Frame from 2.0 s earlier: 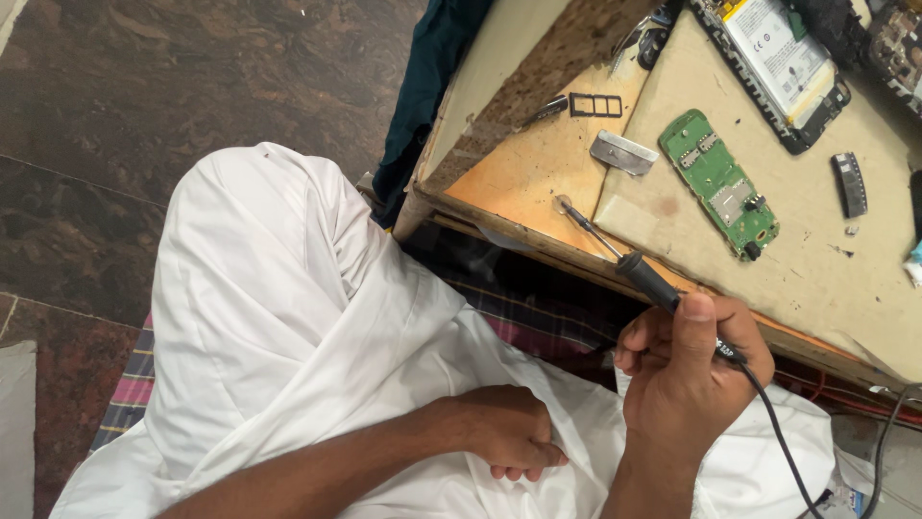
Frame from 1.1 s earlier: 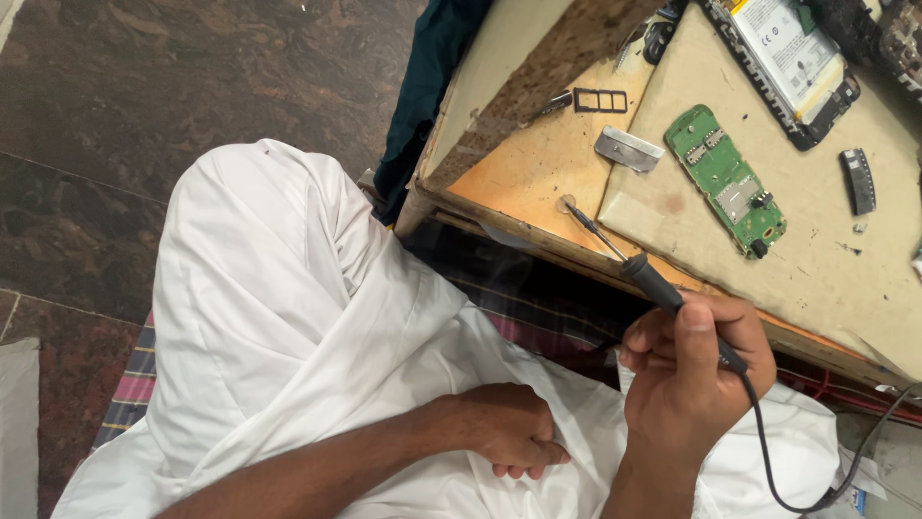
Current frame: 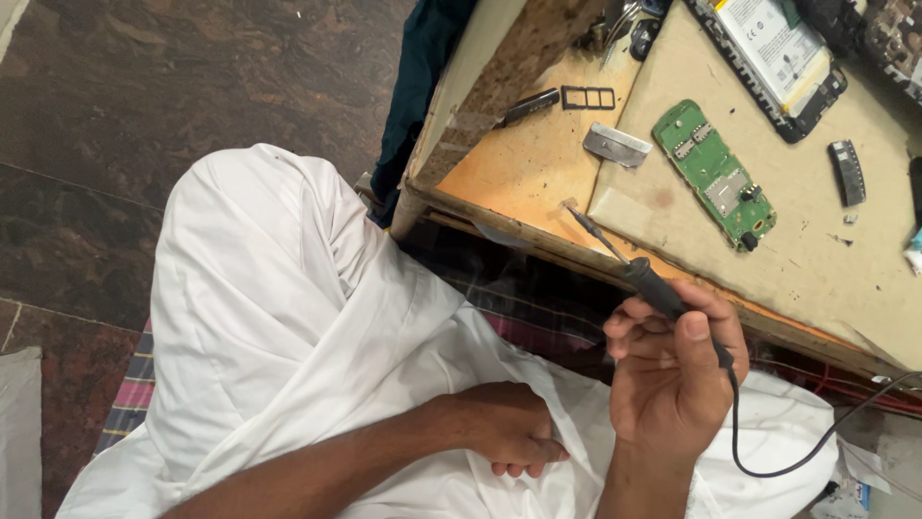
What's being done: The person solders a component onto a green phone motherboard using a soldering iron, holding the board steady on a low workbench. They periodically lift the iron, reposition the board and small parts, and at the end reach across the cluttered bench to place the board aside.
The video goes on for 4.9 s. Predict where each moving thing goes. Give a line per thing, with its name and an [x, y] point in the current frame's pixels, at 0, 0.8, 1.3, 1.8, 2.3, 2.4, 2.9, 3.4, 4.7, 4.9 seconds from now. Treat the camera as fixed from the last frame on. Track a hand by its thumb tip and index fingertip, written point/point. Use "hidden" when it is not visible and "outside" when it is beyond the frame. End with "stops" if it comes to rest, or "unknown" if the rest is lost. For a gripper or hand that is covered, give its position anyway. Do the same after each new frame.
black soldering iron: [655, 290] [674, 331] [668, 332] [660, 319] [645, 312] [643, 310] [604, 311] [587, 309] [564, 290] [562, 290]
small round translucent disc: [569, 205] [617, 291] [609, 290] [581, 242] [561, 221] [558, 218] [551, 207] [540, 203] [529, 197] [527, 197]
left hand: [566, 456]/[525, 480] [564, 460]/[525, 480] [564, 459]/[525, 479] [562, 459]/[524, 480] [548, 415]/[506, 414] [537, 381]/[499, 386] [503, 379]/[492, 376] [509, 379]/[485, 373] [500, 380]/[493, 365] [507, 376]/[507, 359]
right hand: [701, 321]/[675, 295] [706, 372]/[710, 355] [700, 377]/[707, 361] [692, 360]/[696, 330] [666, 356]/[677, 334] [661, 356]/[674, 333] [595, 343]/[599, 347] [584, 353]/[578, 354] [560, 359]/[548, 359] [559, 353]/[546, 357]

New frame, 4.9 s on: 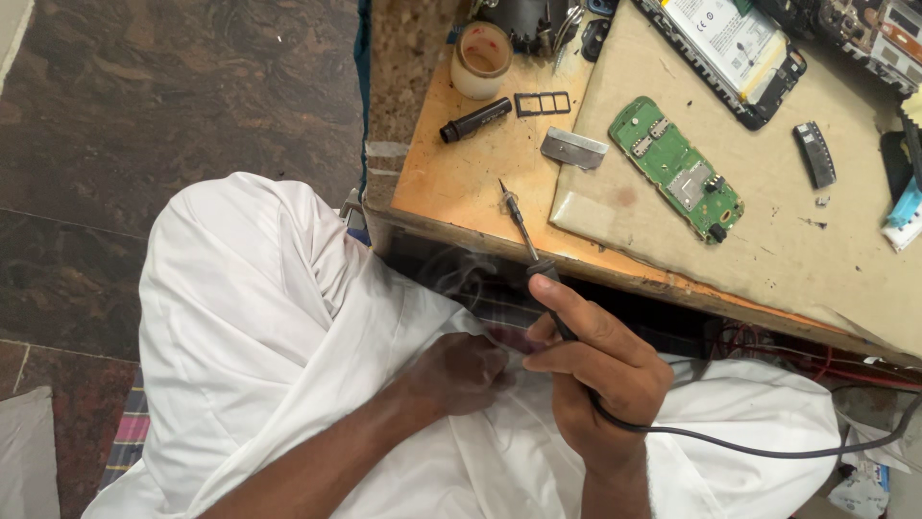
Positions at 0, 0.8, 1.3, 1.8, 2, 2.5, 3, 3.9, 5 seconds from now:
black soldering iron: [550, 288] [562, 324] [577, 336] [586, 337] [615, 332] [645, 369] [720, 391] [703, 403] [537, 308]
small round translucent disc: [509, 199] [512, 225] [519, 235] [522, 236] [543, 266] hidden hidden hidden hidden
left hand: [510, 380]/[509, 363] [508, 387]/[484, 384] [507, 388]/[484, 386] [507, 388]/[485, 384] [507, 388]/[482, 385] [505, 393]/[485, 386] [506, 388]/[483, 382] [575, 409]/[561, 398] [550, 322]/[558, 325]
right hand: [553, 351]/[539, 356] [574, 393]/[556, 392] [590, 402]/[579, 406] [606, 409]/[591, 406] [624, 409]/[613, 404] [652, 416]/[662, 440] [745, 437]/[762, 459] [707, 449]/[748, 441] [608, 172]/[616, 143]

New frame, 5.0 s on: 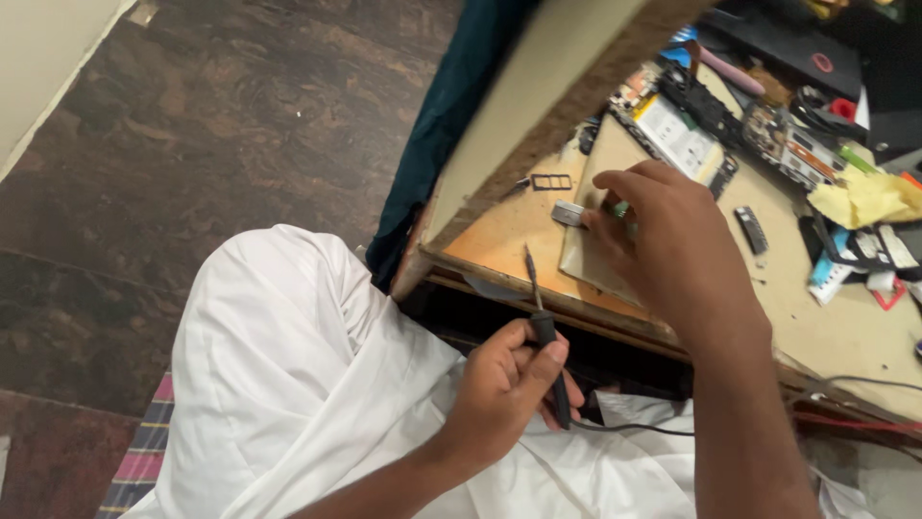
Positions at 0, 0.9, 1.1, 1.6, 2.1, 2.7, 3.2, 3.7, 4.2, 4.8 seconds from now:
black soldering iron: [546, 337] [547, 336] [554, 340] [556, 338] [552, 330] [554, 324] [545, 315] stops
flat metal scraper blade: [575, 215] [560, 203] [528, 236] [545, 223] [544, 225] [536, 227] [539, 212] [536, 234] [537, 204] [544, 197]
left hand: [558, 348]/[563, 353] [537, 332]/[569, 353] [538, 335]/[574, 360] [546, 337]/[576, 364] [562, 334]/[562, 357] [537, 319]/[582, 338] [532, 316]/[557, 316] [536, 315]/[547, 331] [526, 309]/[561, 328] [546, 314]/[554, 331]
right hand: [604, 225]/[609, 204] [573, 224]/[576, 209] [550, 244]/[550, 227] [556, 236]/[556, 220] [564, 240]/[562, 224] [557, 227]/[556, 214] [556, 224]/[558, 211] [552, 232]/[553, 217] [555, 219]/[555, 204] [568, 216]/[561, 200]

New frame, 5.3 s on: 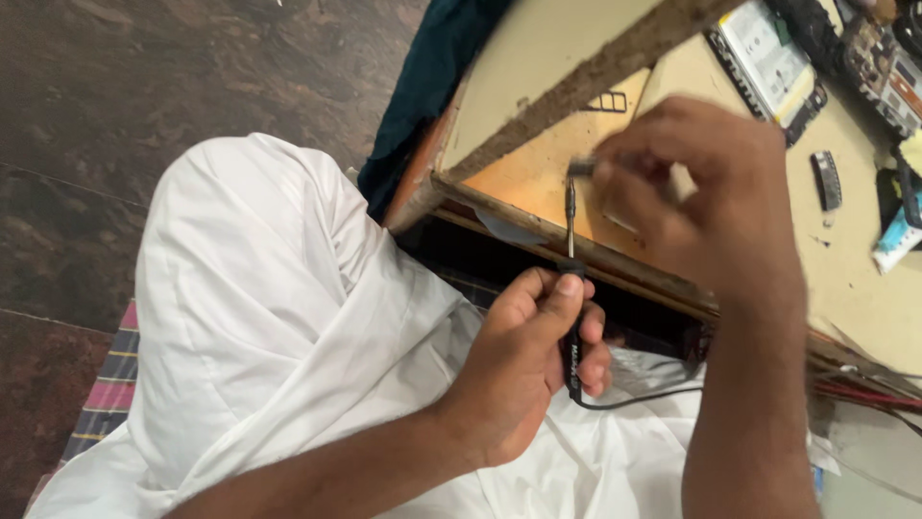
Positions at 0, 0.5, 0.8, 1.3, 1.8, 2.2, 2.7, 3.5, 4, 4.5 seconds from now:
flat metal scraper blade: [586, 169] [587, 178] [585, 167] [591, 173] [595, 160] [585, 151] [586, 167] [587, 176] [614, 118] [603, 175]
left hand: [570, 282]/[581, 299] [586, 271]/[612, 301] [585, 263]/[615, 294] [566, 261]/[601, 296] [563, 259]/[599, 292] [568, 258]/[593, 292] [557, 258]/[600, 286] [571, 263]/[593, 286] [556, 258]/[587, 287] [562, 256]/[600, 297]
right hand: [611, 170]/[608, 154] [603, 173]/[605, 157] [607, 167]/[613, 154] [611, 167]/[613, 153] [610, 168]/[611, 153] [612, 154]/[608, 139] [606, 159]/[611, 143] [605, 169]/[604, 153] [625, 143]/[627, 128] [615, 183]/[612, 164]

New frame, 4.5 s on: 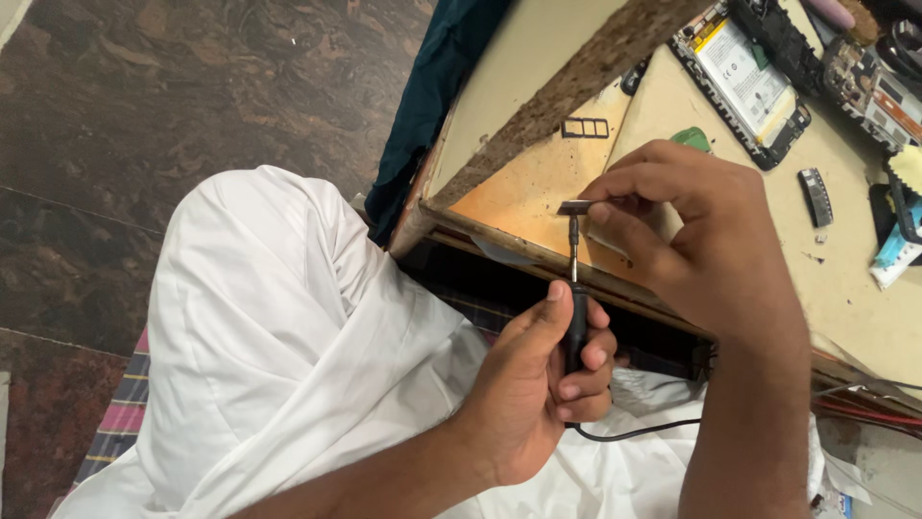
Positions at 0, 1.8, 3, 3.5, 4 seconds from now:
black soldering iron: [575, 310] hidden outside outside [821, 323]
flat metal scraper blade: [581, 208] hidden [846, 227] stops
green phone motherboard: [693, 141] hidden [699, 215] [714, 218] [888, 210]
left hand: [551, 283]/[590, 323] [741, 115]/[733, 150] [639, 223]/[659, 200] [657, 238]/[676, 209] [710, 266]/[702, 192]
right hand: [599, 212]/[595, 194] outside outside outside [822, 343]/[828, 326]

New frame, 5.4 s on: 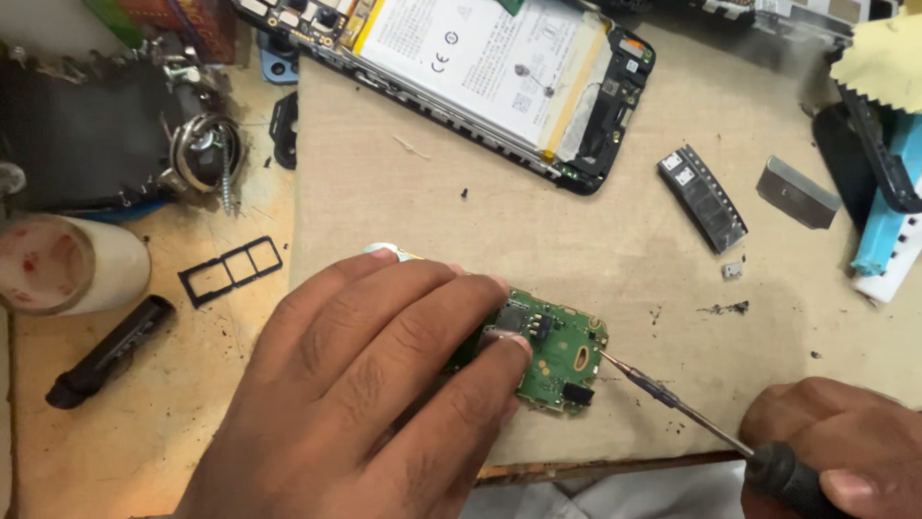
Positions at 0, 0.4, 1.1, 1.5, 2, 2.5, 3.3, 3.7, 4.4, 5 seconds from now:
black soldering iron: [771, 466] [772, 468] [778, 462] [773, 463] [770, 458] [771, 444] [785, 444] [790, 446] [783, 448] [790, 454]
right hand: [828, 458]/[791, 463] [845, 457]/[800, 489] [844, 453]/[802, 485] [845, 457]/[799, 477] [830, 477]/[796, 469] [851, 490]/[856, 438] [849, 482]/[852, 442] [849, 447]/[822, 450] [845, 465]/[813, 452] [857, 472]/[831, 466]

